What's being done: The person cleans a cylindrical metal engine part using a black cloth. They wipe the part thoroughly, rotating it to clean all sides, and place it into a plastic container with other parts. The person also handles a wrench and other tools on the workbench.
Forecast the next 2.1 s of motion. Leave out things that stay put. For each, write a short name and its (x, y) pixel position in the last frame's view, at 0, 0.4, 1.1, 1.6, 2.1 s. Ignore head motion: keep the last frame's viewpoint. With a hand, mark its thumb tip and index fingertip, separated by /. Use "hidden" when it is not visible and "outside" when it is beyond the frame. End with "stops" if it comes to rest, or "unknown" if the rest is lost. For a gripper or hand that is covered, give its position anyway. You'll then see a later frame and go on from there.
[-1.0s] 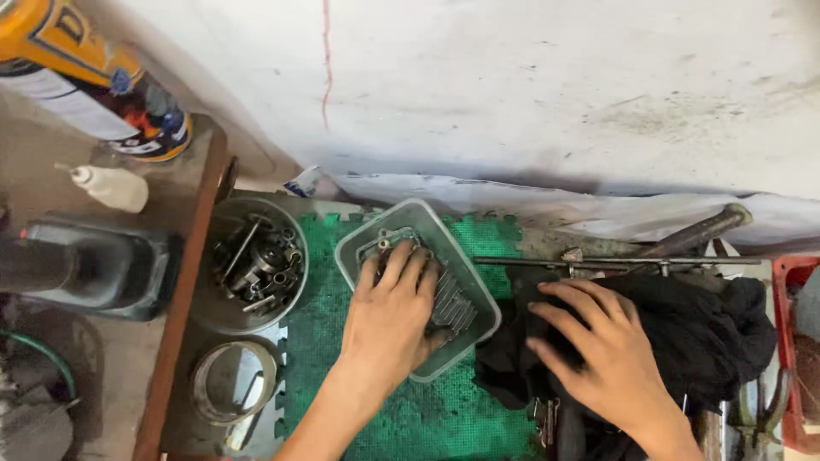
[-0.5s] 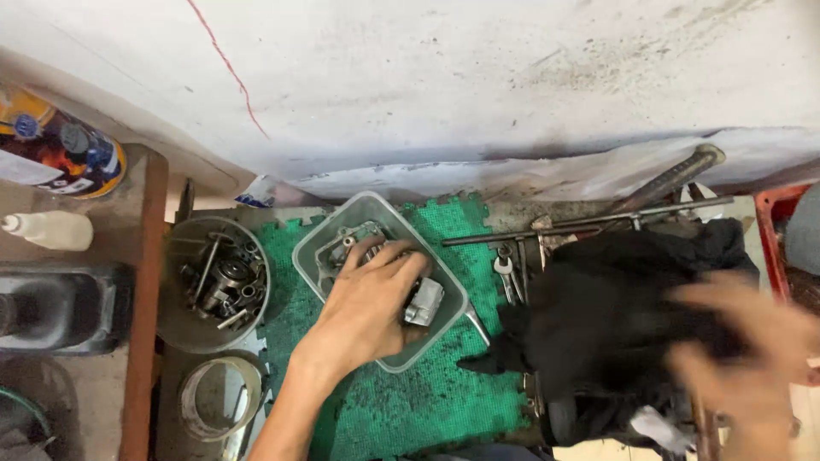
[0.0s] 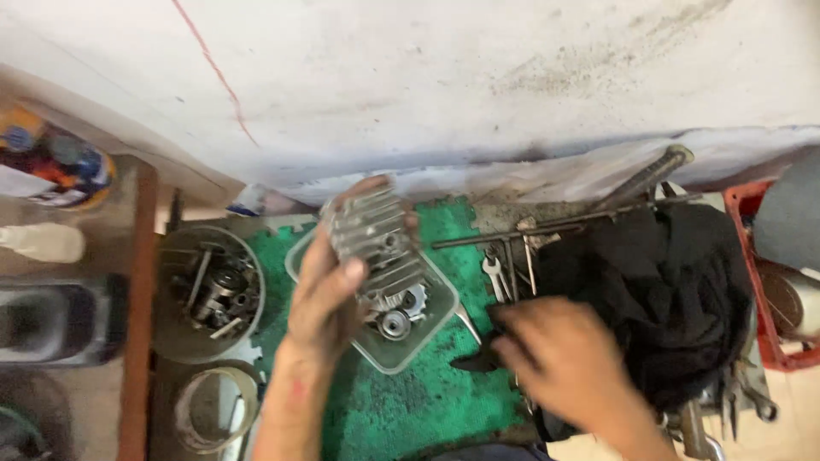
finned grey metal engine cover: (374, 243) (406, 263) (311, 307) (338, 331) (341, 318)
clear rectangular plastic container of parts: (378, 297) (378, 297) (380, 281) (438, 283) (445, 272)
small dark cleaning brush: hidden (509, 336) (462, 241) (520, 251) (534, 237)
left hand: (386, 284)/(385, 194) (354, 265)/(444, 189) (360, 335)/(310, 247) (346, 344)/(336, 307) (357, 343)/(324, 301)
right hand: (509, 344)/(516, 312) (500, 339)/(506, 318) (443, 267)/(463, 236) (489, 270)/(508, 271) (499, 259)/(520, 257)

